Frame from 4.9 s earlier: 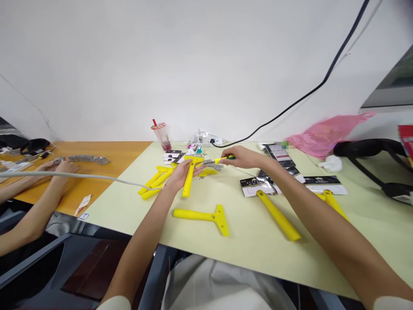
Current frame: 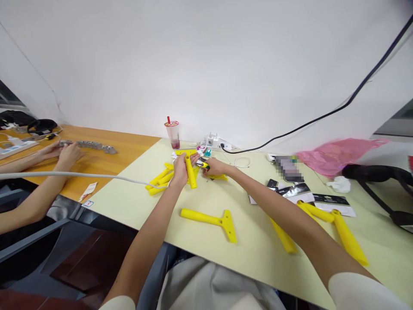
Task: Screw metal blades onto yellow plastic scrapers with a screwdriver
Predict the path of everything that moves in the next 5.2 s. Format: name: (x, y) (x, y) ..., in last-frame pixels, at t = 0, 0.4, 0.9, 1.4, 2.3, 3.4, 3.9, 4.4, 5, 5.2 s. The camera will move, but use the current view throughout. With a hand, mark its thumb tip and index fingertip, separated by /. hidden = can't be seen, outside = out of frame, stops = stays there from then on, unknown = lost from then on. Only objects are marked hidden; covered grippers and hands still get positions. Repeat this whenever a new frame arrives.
yellow plastic scraper: hidden (188, 165) (208, 181) (210, 187) (210, 184) (210, 180) stops
green and yellow screwdriver: (203, 164) (203, 165) (231, 155) (230, 157) (232, 155) stops
right hand: (204, 176)/(205, 173) (205, 175)/(206, 173) (220, 165)/(232, 163) (217, 171)/(228, 165) (220, 172)/(230, 165) (222, 164)/(235, 163) (221, 164)/(234, 163) (221, 165)/(234, 163) (221, 167)/(233, 163) (221, 168)/(231, 164)

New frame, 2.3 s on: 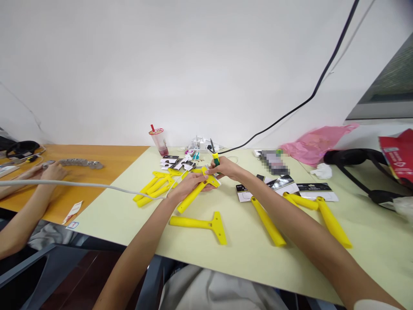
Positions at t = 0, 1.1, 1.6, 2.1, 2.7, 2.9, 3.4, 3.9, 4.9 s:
yellow plastic scraper: (197, 189) (197, 184) (197, 184) (197, 184) (197, 184) (198, 183) (200, 176) (203, 172) (205, 172)
green and yellow screwdriver: (216, 157) (218, 153) (219, 154) (218, 154) (218, 153) (216, 154) (222, 148) (227, 143) (228, 142)
left hand: (210, 177)/(213, 178) (207, 170)/(209, 172) (207, 171)/(208, 172) (206, 170)/(209, 171) (207, 170)/(207, 172) (207, 171)/(203, 172) (200, 164)/(198, 163) (194, 163)/(191, 160) (195, 165)/(194, 162)
right hand: (205, 175)/(215, 166) (205, 167)/(219, 164) (205, 167)/(218, 164) (204, 168)/(218, 164) (205, 170)/(217, 164) (206, 171)/(216, 165) (210, 167)/(221, 159) (213, 161)/(226, 154) (215, 161)/(227, 154)

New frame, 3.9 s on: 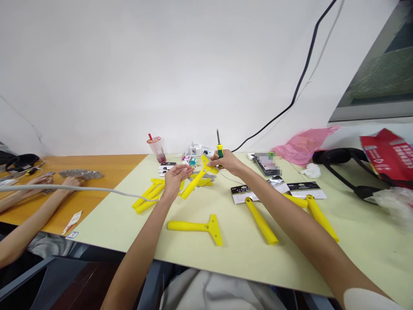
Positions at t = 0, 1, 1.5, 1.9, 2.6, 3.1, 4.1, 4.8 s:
yellow plastic scraper: (198, 177) (200, 176) (200, 176) (201, 176) (199, 182) (200, 181) (195, 180) (177, 174)
green and yellow screwdriver: (219, 148) (220, 148) (220, 147) (221, 147) (217, 152) (217, 155) (216, 153) (201, 177)
left hand: (189, 168)/(187, 166) (191, 170)/(189, 168) (189, 168)/(189, 167) (188, 166)/(188, 170) (194, 172)/(195, 169) (210, 188)/(208, 170) (202, 178)/(198, 167) (179, 167)/(184, 160)
right hand: (207, 166)/(219, 159) (208, 165)/(220, 158) (209, 165)/(220, 158) (209, 166)/(221, 158) (206, 172)/(217, 163) (207, 172)/(217, 165) (201, 159)/(208, 163) (200, 181)/(211, 182)

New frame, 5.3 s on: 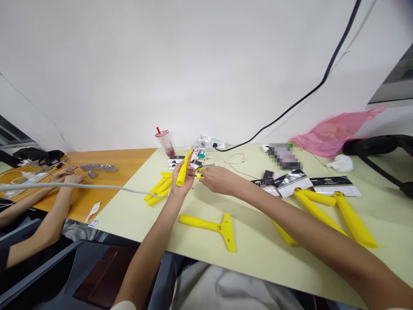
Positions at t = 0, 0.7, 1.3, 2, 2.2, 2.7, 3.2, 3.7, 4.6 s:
yellow plastic scraper: (185, 167) (183, 167) (185, 168) (199, 180) stops
green and yellow screwdriver: (201, 174) (203, 172) (208, 168) (223, 159) stops
left hand: (185, 160)/(187, 153) (184, 160)/(186, 153) (187, 161)/(190, 155) (207, 174)/(206, 166) (207, 175)/(207, 167) (208, 176)/(209, 168) (208, 176)/(208, 167) (208, 175)/(207, 166) (212, 176)/(208, 167)
right hand: (201, 180)/(205, 177) (203, 177)/(208, 175) (207, 171)/(215, 174) (222, 162)/(229, 164) (222, 162)/(230, 164) (222, 163)/(232, 165) (223, 163)/(235, 167) (223, 163)/(235, 166) (223, 162)/(226, 161)

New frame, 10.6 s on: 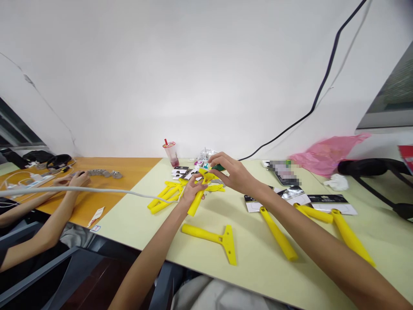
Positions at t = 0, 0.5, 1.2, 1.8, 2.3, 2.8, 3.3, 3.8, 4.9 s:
yellow plastic scraper: (200, 192) (200, 193) (200, 192) (200, 191) (199, 189) (194, 184) (187, 183) (188, 185) (196, 190)
green and yellow screwdriver: (216, 168) (217, 168) (217, 168) (217, 164) (218, 165) (209, 168) (211, 167) (211, 180) (220, 171)
left hand: (210, 186)/(203, 176) (209, 186)/(202, 177) (208, 184)/(199, 175) (210, 185)/(201, 176) (209, 184)/(199, 175) (202, 179)/(192, 171) (193, 174)/(185, 169) (192, 182)/(189, 169) (204, 183)/(199, 180)
right hand: (214, 169)/(212, 168) (213, 170)/(213, 168) (213, 170)/(212, 168) (212, 168)/(214, 166) (211, 167)/(218, 164) (209, 172)/(206, 170) (213, 168)/(210, 169) (209, 184)/(211, 185) (217, 169)/(219, 171)

